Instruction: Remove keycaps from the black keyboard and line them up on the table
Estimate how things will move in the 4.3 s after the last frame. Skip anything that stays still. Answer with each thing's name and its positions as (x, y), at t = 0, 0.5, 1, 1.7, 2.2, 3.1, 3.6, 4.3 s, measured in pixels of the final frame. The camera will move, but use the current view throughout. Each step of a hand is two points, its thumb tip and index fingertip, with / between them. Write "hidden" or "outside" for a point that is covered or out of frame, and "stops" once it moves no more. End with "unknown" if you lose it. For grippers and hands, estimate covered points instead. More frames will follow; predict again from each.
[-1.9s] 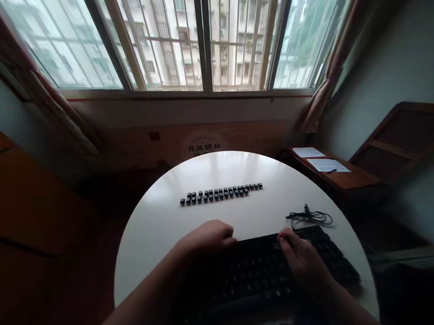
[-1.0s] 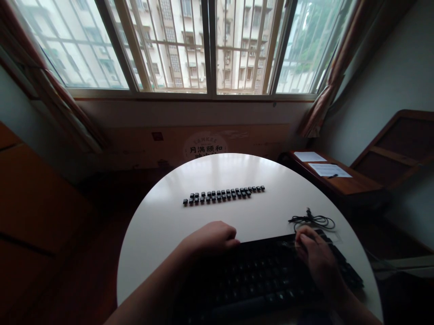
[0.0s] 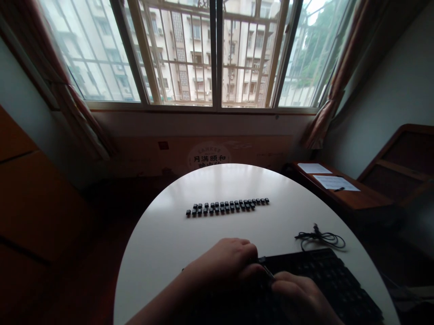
metal wire keycap puller: (277, 281) (283, 270) (293, 281) (280, 286) (277, 292) stops
wide black keycap: (262, 261) (258, 259) (267, 263) (262, 265) (262, 270) stops
left hand: (260, 273)/(254, 268) (256, 266)/(250, 269) (256, 269)/(249, 272) (257, 275)/(251, 274) stops
right hand: (277, 293)/(273, 300) (287, 282)/(280, 286) (287, 277)/(276, 271) (280, 284)/(268, 277) (275, 291)/(265, 284) (275, 284)/(264, 276) stops

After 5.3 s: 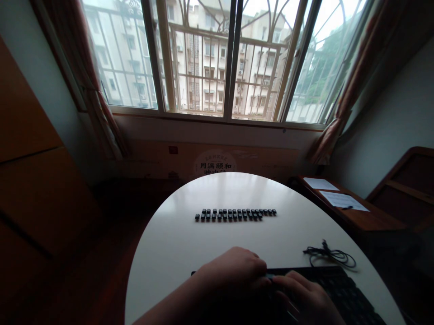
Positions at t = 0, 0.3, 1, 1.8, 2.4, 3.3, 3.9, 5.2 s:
metal wire keycap puller: (285, 300) (285, 299) (286, 300) (287, 298) hidden hidden hidden (325, 238)
wide black keycap: (270, 277) (270, 278) (269, 278) (275, 281) (272, 215) (272, 221) (269, 215) (274, 212)
left hand: (266, 287)/(259, 283) (266, 287)/(258, 283) (265, 286)/(258, 284) (272, 289)/(266, 290) (253, 253)/(248, 260) (257, 257)/(249, 264) stops
right hand: (283, 294)/(272, 284) (283, 292)/(272, 285) (283, 293)/(271, 285) (285, 292)/(278, 292) (278, 218)/(275, 216) (276, 223)/(274, 223) (273, 218)/(269, 215) (335, 227)/(319, 238)

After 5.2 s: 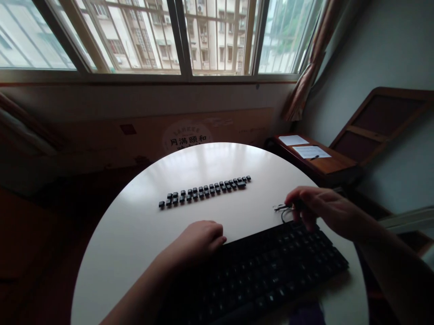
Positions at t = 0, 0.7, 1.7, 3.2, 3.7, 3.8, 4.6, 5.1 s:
metal wire keycap puller: (293, 206) (301, 226) (313, 226) (246, 217) (235, 224) (234, 224) hidden hidden
small black keycap: hidden hidden hidden (221, 216) (220, 214) (222, 217) (250, 188) (250, 184)
left hand: (224, 239)/(218, 248) (224, 239)/(217, 247) (224, 239)/(218, 247) (225, 217)/(220, 227) (224, 218)/(223, 225) (224, 218)/(223, 225) (227, 231)/(217, 240) (228, 234)/(217, 242)
right hand: (303, 193)/(287, 205) (286, 218)/(288, 230) (301, 217)/(299, 230) (237, 205)/(228, 205) (223, 222)/(217, 217) (223, 220)/(217, 217) (253, 189)/(249, 183) (252, 185)/(249, 184)

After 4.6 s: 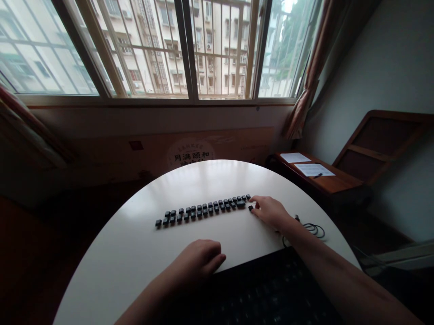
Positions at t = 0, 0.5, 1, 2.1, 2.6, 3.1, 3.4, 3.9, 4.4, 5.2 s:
metal wire keycap puller: hidden hidden hidden (287, 228) (304, 248) (304, 254) (306, 255) (322, 249) (286, 266) (253, 281)
small black keycap: hidden hidden hidden hidden hidden hidden hidden hidden (260, 257) (222, 261)
left hand: (225, 257)/(214, 267) (225, 260)/(213, 269) (225, 261)/(214, 271) (224, 267)/(212, 276) (223, 267)/(212, 278) (223, 267)/(212, 277) (224, 267)/(213, 278) (224, 266)/(213, 276) (229, 270)/(221, 276) (224, 265)/(222, 270)
right hand: (254, 209)/(250, 203) (253, 205)/(250, 204) (251, 203)/(247, 202) (290, 221)/(280, 225) (295, 242)/(295, 249) (296, 247)/(295, 256) (297, 253)/(295, 264) (309, 243)/(307, 251) (285, 269)/(276, 273) (253, 286)/(240, 285)

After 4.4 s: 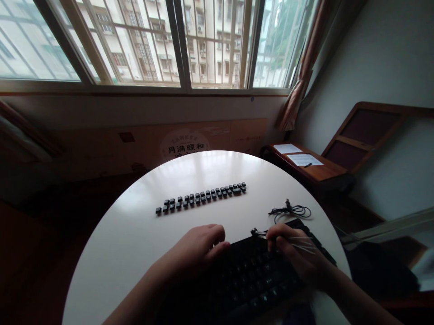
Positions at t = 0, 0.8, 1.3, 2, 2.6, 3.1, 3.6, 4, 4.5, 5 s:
metal wire keycap puller: (277, 237) (249, 248) hidden hidden hidden hidden hidden (298, 211) (299, 220) (299, 226)
small black keycap: (254, 232) (221, 236) (221, 246) (254, 202) (249, 190) stops
left hand: (228, 245)/(220, 250) (223, 241)/(221, 245) (225, 249)/(222, 253) (225, 245)/(222, 249) (220, 253)/(219, 254) stops
right hand: (276, 239)/(268, 244) (249, 251)/(238, 253) (233, 255)/(223, 251) (256, 206)/(251, 200) (251, 194)/(247, 190) (249, 192)/(248, 190) (256, 176)/(254, 179) (295, 206)/(287, 213) (291, 215)/(291, 225) (289, 224)/(291, 236)

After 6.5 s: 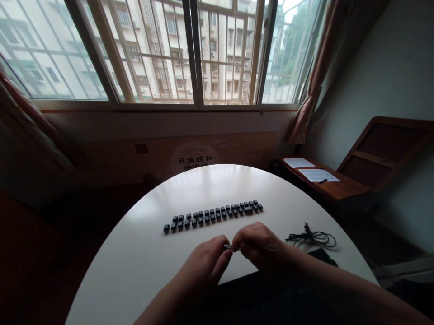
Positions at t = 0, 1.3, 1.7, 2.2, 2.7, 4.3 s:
small black keycap: (226, 246) (241, 219) (269, 205) (265, 205) (265, 205) (269, 207)
left hand: (231, 250)/(230, 256) (232, 248)/(230, 260) (238, 284)/(228, 282) (237, 282)/(228, 281) (237, 282)/(228, 282) (228, 286)/(237, 281)
right hand: (242, 246)/(237, 256) (244, 222)/(240, 218) (270, 207)/(269, 206) (268, 207)/(264, 204) (267, 208)/(263, 204) unknown

